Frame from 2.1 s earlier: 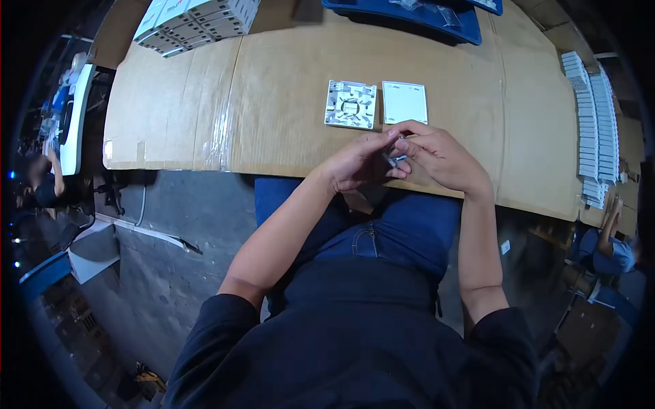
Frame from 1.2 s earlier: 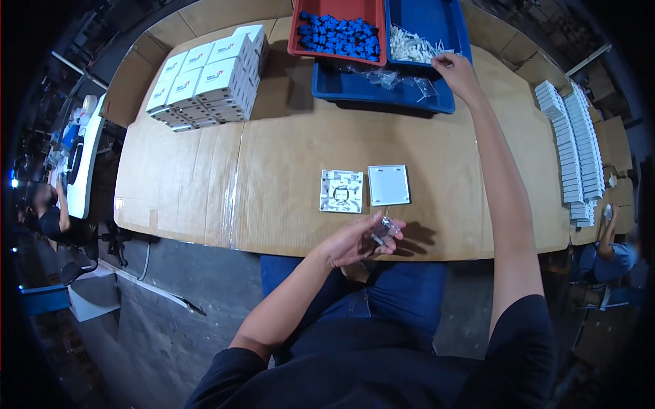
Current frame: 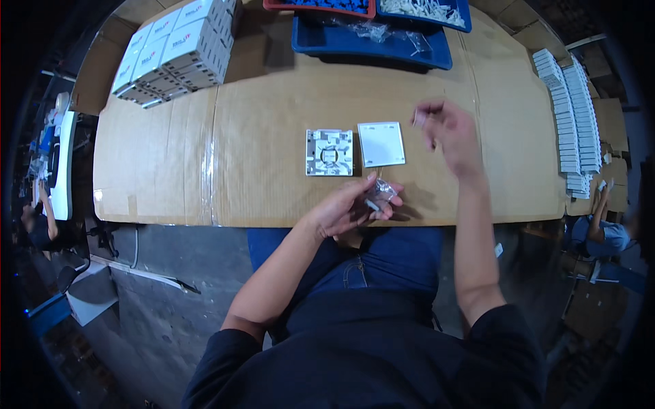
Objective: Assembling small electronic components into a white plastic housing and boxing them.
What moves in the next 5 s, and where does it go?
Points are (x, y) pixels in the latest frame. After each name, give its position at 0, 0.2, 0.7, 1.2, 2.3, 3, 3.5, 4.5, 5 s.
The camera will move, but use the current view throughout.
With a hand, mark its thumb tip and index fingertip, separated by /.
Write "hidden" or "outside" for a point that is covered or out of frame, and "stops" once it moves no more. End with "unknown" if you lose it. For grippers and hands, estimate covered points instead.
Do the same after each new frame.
small clear plastic bag: (379, 195) (379, 196) (378, 205) (374, 208) (378, 198) (375, 191) (375, 202) stops
small white plastic piece: (414, 121) (402, 178) (385, 198) hidden hidden hidden hidden hidden hidden
small white plastic piece: hidden hidden hidden hidden hidden (394, 173) (383, 199) hidden hidden
right hand: (419, 118)/(416, 111) (408, 176)/(406, 168) (391, 197)/(386, 194) (382, 202)/(376, 211) (418, 8)/(413, 5) (402, 169)/(400, 161) (389, 192)/(385, 191) (428, 65)/(422, 64) (432, 7)/(431, 7)

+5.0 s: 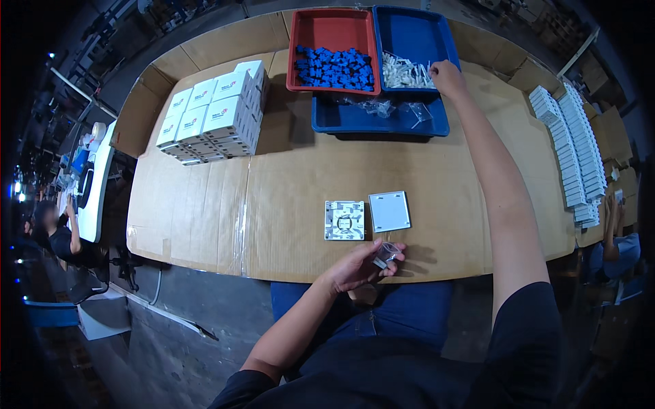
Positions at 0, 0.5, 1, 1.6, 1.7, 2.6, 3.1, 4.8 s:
small clear plastic bag: (385, 256) (406, 259) (390, 189) (386, 218) (386, 219) (397, 207) (386, 202) (380, 204)
thin translucent sleeve: hidden (451, 53) (425, 159) hidden hidden hidden hidden hidden
left hand: (379, 237)/(403, 247) (404, 258)/(413, 246) (372, 164)/(407, 165) (382, 197)/(400, 201) (382, 197)/(400, 201) (388, 211)/(398, 215) (375, 195)/(376, 187) (373, 193)/(370, 187)
right hand: (433, 72)/(433, 71) (467, 52)/(463, 50) (453, 152)/(452, 143) (403, 204)/(402, 197) (401, 206)/(397, 200) (407, 209)/(409, 200) (393, 195)/(394, 176) (387, 189)/(385, 184)

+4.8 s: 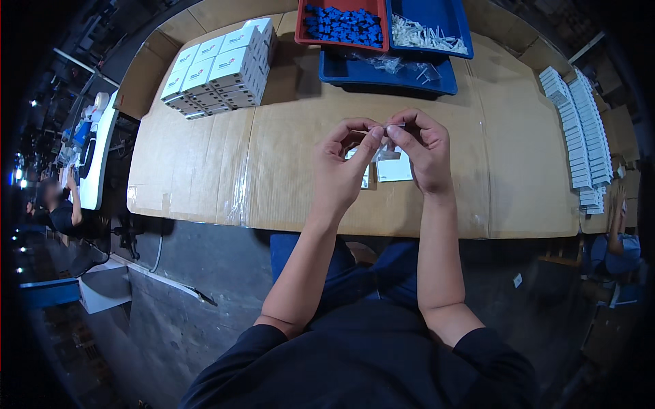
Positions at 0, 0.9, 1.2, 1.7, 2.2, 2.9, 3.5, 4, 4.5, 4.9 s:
small clear plastic bag: (385, 144) (383, 137) (384, 136) (381, 124) (384, 130) (373, 125) (369, 132) (359, 138) (354, 168) (349, 173)
left hand: (378, 132)/(375, 128) (351, 116)/(367, 124) (367, 134)/(377, 136) (361, 128)/(361, 124) (366, 134)/(364, 122) (364, 137)/(359, 121) (368, 147)/(361, 119) (355, 151)/(354, 130) (344, 174)/(345, 164) (340, 177)/(340, 169)
right hand: (392, 129)/(390, 125) (398, 128)/(394, 122) (402, 131)/(397, 121) (386, 135)/(384, 108) (377, 143)/(375, 112) (386, 128)/(383, 116) (387, 128)/(384, 130) (373, 142)/(367, 132) (366, 170)/(365, 163) (363, 173)/(364, 166)

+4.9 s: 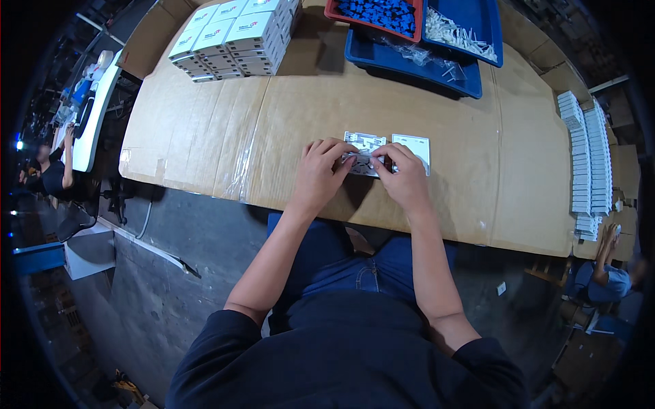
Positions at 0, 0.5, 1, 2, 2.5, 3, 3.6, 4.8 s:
small blue connector: hidden hidden hidden hidden hidden outside (489, 40) (359, 142)
left hand: (352, 162)/(353, 153) (356, 177)/(351, 164) (357, 175)/(352, 164) (364, 189)/(351, 141) (363, 187)/(350, 141) (368, 184)/(355, 139) (363, 185)/(351, 140) (365, 184)/(344, 128)
right hand: (376, 162)/(378, 154) (379, 170)/(381, 167) (381, 172)/(381, 167) (465, 84)/(464, 78) (418, 14)/(418, 6) outside (514, 48)/(495, 38) (366, 153)/(365, 134)

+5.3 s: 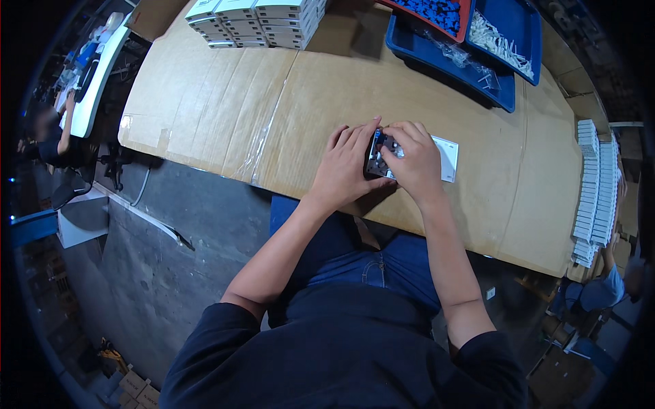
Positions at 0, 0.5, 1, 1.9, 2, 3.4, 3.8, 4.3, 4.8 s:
small clear plastic bag: (389, 155) (389, 151) (389, 145) (394, 146) (393, 148) (401, 180) stops
white plastic housing base: (386, 154) (385, 156) (390, 143) (396, 145) (396, 148) (403, 184) stops
white square housing lid: (445, 158) (445, 158) (442, 158) (452, 152) (449, 150) (443, 166) (429, 168) (415, 173) (418, 171)
small blue connector: (379, 135) (378, 136) (384, 122) (392, 123) (394, 127) (418, 202) stops
left hand: (389, 180)/(379, 118) (389, 179)/(379, 120) (386, 171)/(373, 114) (400, 164)/(380, 115) (398, 167)/(378, 117) (377, 152)/(419, 161) (379, 152)/(417, 161) (375, 154)/(415, 162) (389, 156)/(424, 165)
right hand: (386, 148)/(386, 133) (386, 153)/(385, 138) (443, 173)/(450, 140) (460, 157)/(474, 143) (441, 160)/(464, 139) (457, 159)/(433, 137) (436, 169)/(417, 149) (415, 174)/(401, 157) (420, 168)/(403, 163)

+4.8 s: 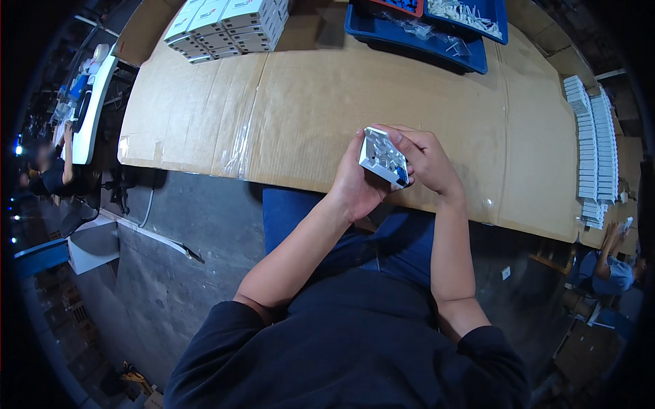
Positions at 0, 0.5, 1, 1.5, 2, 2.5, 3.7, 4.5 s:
white plastic housing base: (383, 158) (382, 159) (382, 158) (373, 159) (367, 152) (394, 149) (415, 145) (412, 154)
white square housing lid: (387, 138) (386, 138) (384, 137) (376, 143) (375, 149) (402, 151) (410, 156) (410, 164)
left hand: (361, 132)/(399, 136) (362, 132)/(397, 138) (362, 130)/(396, 135) (351, 128)/(380, 137) (351, 122)/(381, 128) (401, 154)/(397, 133) (398, 159)/(387, 118) (401, 168)/(400, 144)
right hand: (391, 135)/(376, 136) (387, 134)/(375, 137) (387, 138)/(374, 139) (383, 156)/(372, 128) (377, 163)/(373, 127) (381, 168)/(387, 140) (416, 152)/(437, 122) (415, 174)/(423, 151)

